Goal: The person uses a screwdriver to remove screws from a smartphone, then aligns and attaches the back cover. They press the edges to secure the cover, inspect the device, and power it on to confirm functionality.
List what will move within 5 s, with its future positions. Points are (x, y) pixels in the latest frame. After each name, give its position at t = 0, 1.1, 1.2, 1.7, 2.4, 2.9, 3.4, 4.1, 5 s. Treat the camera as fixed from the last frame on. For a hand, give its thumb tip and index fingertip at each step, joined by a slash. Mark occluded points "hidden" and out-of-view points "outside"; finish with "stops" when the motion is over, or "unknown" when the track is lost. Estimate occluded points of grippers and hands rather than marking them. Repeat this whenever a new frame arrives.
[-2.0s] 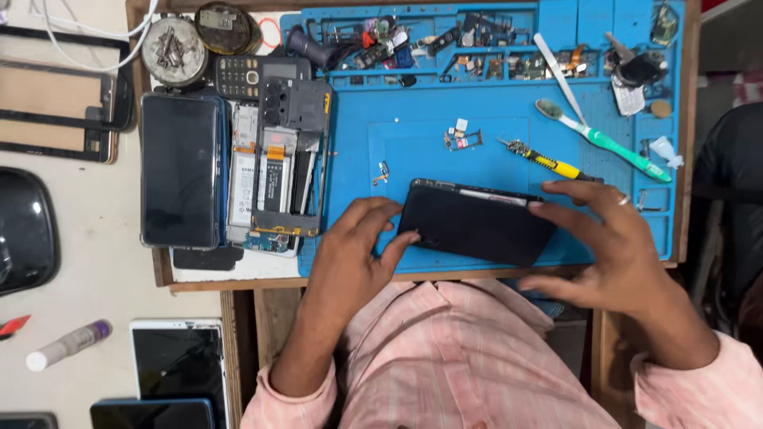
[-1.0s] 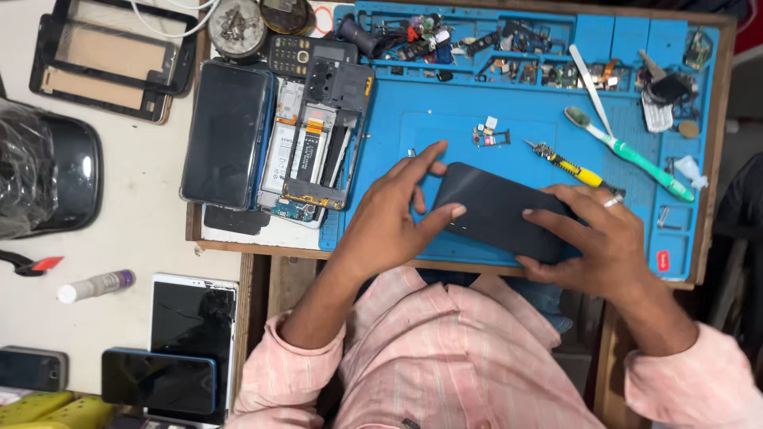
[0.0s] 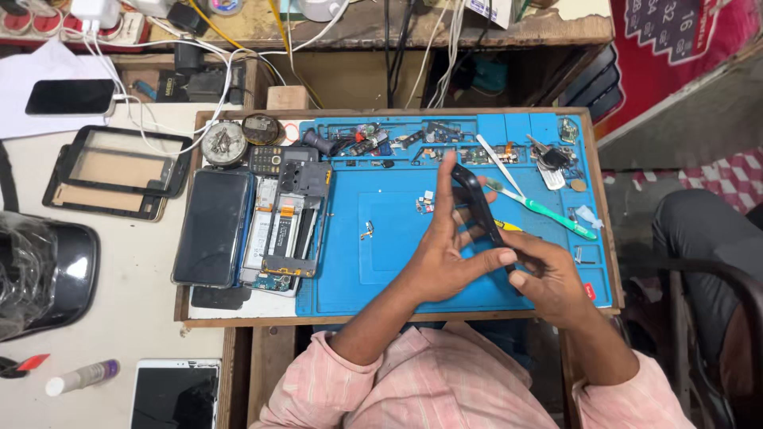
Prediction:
black smartphone: (482, 214) (472, 210) (469, 209) (480, 230) (489, 257) (476, 257) (459, 256) (467, 272) (452, 269)
left hand: (510, 258)/(445, 157) (480, 208)/(417, 153) (478, 206)/(416, 153) (494, 237)/(423, 177) (447, 254)/(456, 234) (441, 260)/(446, 248) (447, 249)/(441, 236) (431, 301)/(448, 245) (448, 274)/(442, 263)
right hand: (513, 276)/(501, 233) (500, 270)/(515, 239) (501, 267)/(514, 246) (497, 266)/(511, 251) (526, 275)/(523, 257) (508, 274)/(512, 253) (453, 266)/(487, 235) (458, 283)/(491, 237) (479, 277)/(487, 261)

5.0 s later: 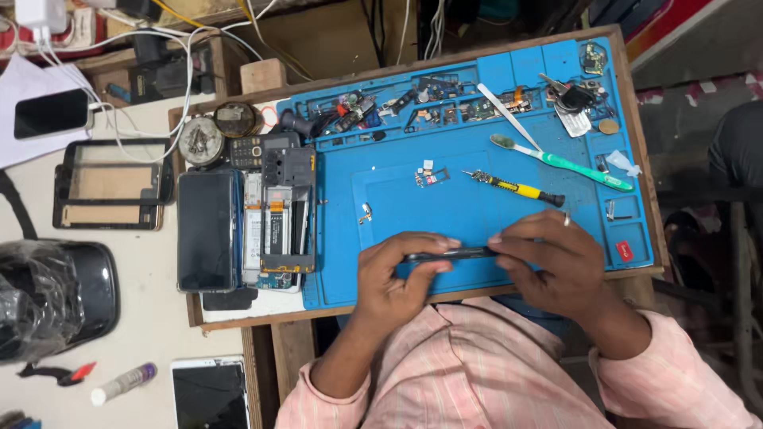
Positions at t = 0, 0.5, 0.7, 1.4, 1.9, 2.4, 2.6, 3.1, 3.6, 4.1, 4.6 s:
black smartphone: (453, 254) (469, 257) (470, 260) (456, 256) (442, 247) (445, 250) (453, 238) (453, 238) (511, 240) (473, 226) (475, 241)
left hand: (449, 260)/(441, 250) (455, 269)/(445, 267) (462, 271)/(454, 260) (460, 262)/(458, 242) (444, 256)/(444, 241) (425, 256)/(424, 243) (405, 251)/(407, 236) (417, 246)/(407, 235) (460, 255)/(459, 233) (439, 233)/(439, 214) (466, 240)/(462, 229)
right hand: (486, 258)/(493, 240) (485, 269)/(494, 254) (485, 268)/(494, 254) (481, 261)/(490, 243) (459, 260)/(462, 242) (472, 256)/(477, 237) (505, 241)/(512, 221) (514, 240)/(518, 227) (566, 241)/(569, 219) (508, 239)/(505, 214) (509, 250)/(507, 231)

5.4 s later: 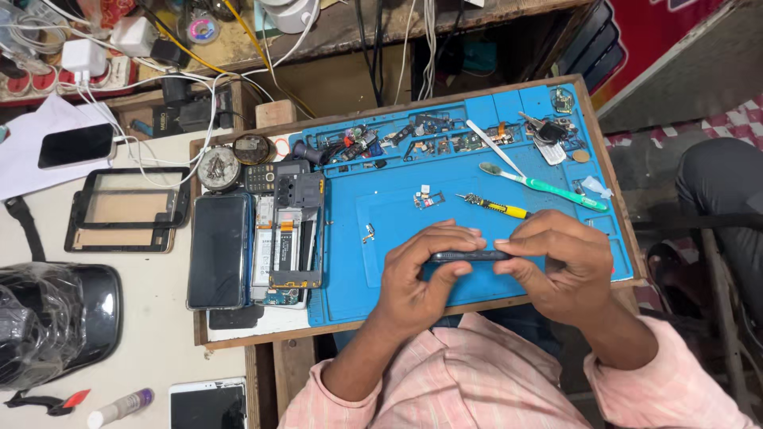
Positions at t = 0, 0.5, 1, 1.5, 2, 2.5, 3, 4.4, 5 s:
black smartphone: (472, 256) (490, 243) (495, 250) (506, 237) (499, 268) (491, 264) (485, 264) (472, 227) (479, 251)
left hand: (471, 270)/(467, 243) (457, 253)/(459, 233) (460, 252)/(460, 244) (480, 253)/(477, 228) (483, 274)/(486, 259) (468, 273)/(462, 253) (454, 268)/(455, 253) (467, 276)/(455, 227) (445, 279)/(441, 259)
right hand: (493, 265)/(505, 244) (511, 245)/(519, 226) (487, 260)/(492, 244) (564, 223)/(558, 209) (499, 278)/(504, 262) (516, 269)/(523, 249) (513, 274)/(514, 250) (503, 239)/(509, 200) (499, 253)/(546, 197)

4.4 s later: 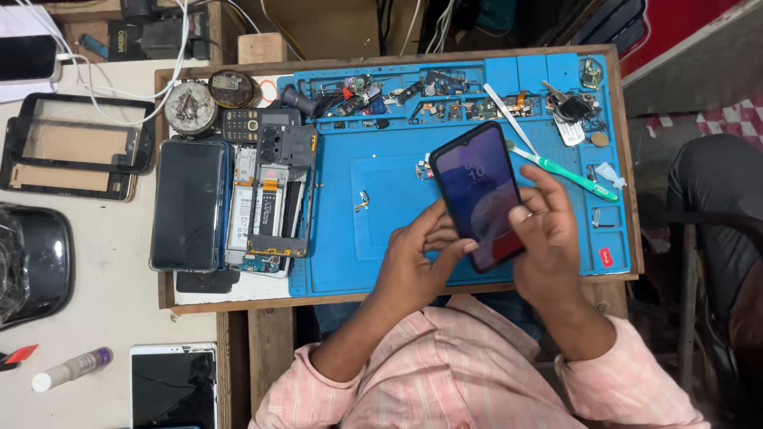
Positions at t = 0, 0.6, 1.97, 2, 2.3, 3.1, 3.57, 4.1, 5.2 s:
black smartphone: (480, 195) (492, 223) (463, 231) (464, 232) (460, 229) (461, 223) (460, 228) (462, 228) (500, 238)
left hand: (470, 247)/(462, 194) (451, 250)/(449, 229) (439, 242)/(438, 227) (439, 242)/(439, 227) (428, 233)/(424, 216) (411, 234)/(410, 210) (412, 238)/(412, 217) (412, 238)/(414, 222) (488, 246)/(498, 232)
right hand: (512, 210)/(522, 169) (515, 226)/(573, 168) (488, 236)/(495, 222) (488, 234)/(494, 222) (494, 224)/(495, 210) (524, 221)/(527, 193) (524, 221)/(526, 200) (524, 228)/(526, 215) (513, 241)/(522, 222)

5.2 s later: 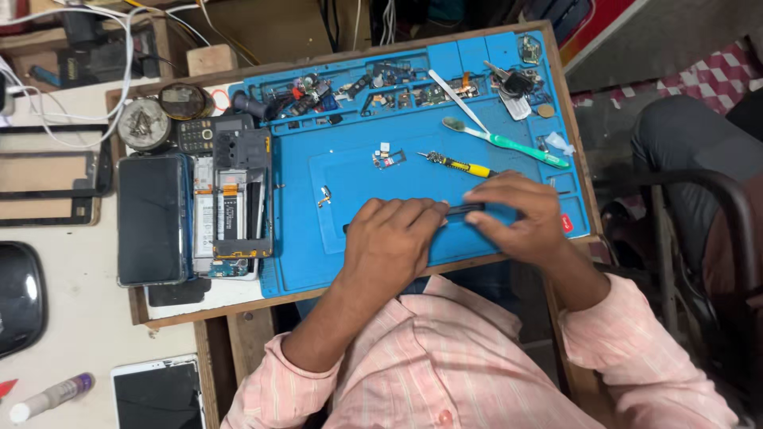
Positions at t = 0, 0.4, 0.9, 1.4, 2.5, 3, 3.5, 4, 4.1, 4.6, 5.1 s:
black smartphone: (448, 212) (442, 205) (445, 203) (424, 192) (466, 191) (478, 173) (483, 176) (452, 189) (450, 193) (483, 202) (443, 224)
SIM card tray: (391, 158) (391, 158) (391, 158) (391, 158) (391, 158) (391, 158) (391, 158) (391, 158) (391, 158) (391, 158) (371, 160)
left hand: (436, 221)/(444, 206) (438, 201)/(445, 187) (447, 200)/(449, 186) (442, 210)/(451, 199) (456, 207)/(458, 195) (446, 190)/(447, 174) (437, 196)/(437, 178) (449, 199)/(440, 157) (448, 207)/(442, 164) (350, 252)/(341, 226) (401, 176)/(404, 156)
right hand: (463, 214)/(468, 194) (480, 198)/(482, 178) (475, 195)/(475, 180) (470, 195)/(468, 193) (488, 200)/(495, 187) (503, 191)/(513, 167) (488, 192)/(503, 166) (473, 181)/(439, 151) (476, 184)/(440, 158) (497, 258)/(503, 170) (465, 272)/(453, 193)

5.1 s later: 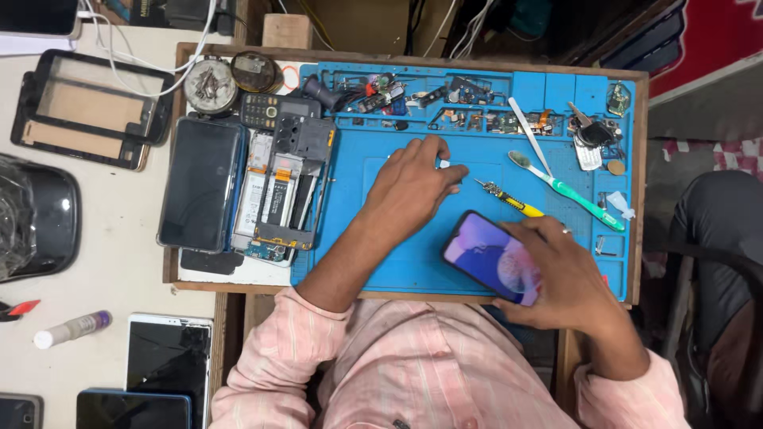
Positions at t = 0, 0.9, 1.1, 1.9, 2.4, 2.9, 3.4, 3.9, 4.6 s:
SIM card tray: (429, 172) (395, 169) (384, 171) (442, 165) (486, 160) (484, 160) (489, 163) (497, 166) (438, 165)
red and white SIM card: hidden hidden (432, 175) (477, 166) (510, 159) (514, 157) (500, 160) (505, 161) (443, 165)
left hand: (457, 194)/(464, 174) (388, 178)/(381, 166) (381, 188)/(372, 177) (419, 170)/(422, 145) (467, 184)/(469, 161) (468, 162)/(471, 156) (477, 168)/(481, 161) (487, 175)/(490, 163) (438, 167)/(439, 161)
right hand: (498, 305)/(505, 223) (440, 202)/(435, 189) (439, 195)/(438, 182) (424, 180)/(427, 160) (516, 162)/(516, 149) (525, 157)/(523, 142) (509, 160)/(509, 143) (513, 162)/(511, 147) (478, 267)/(488, 199)

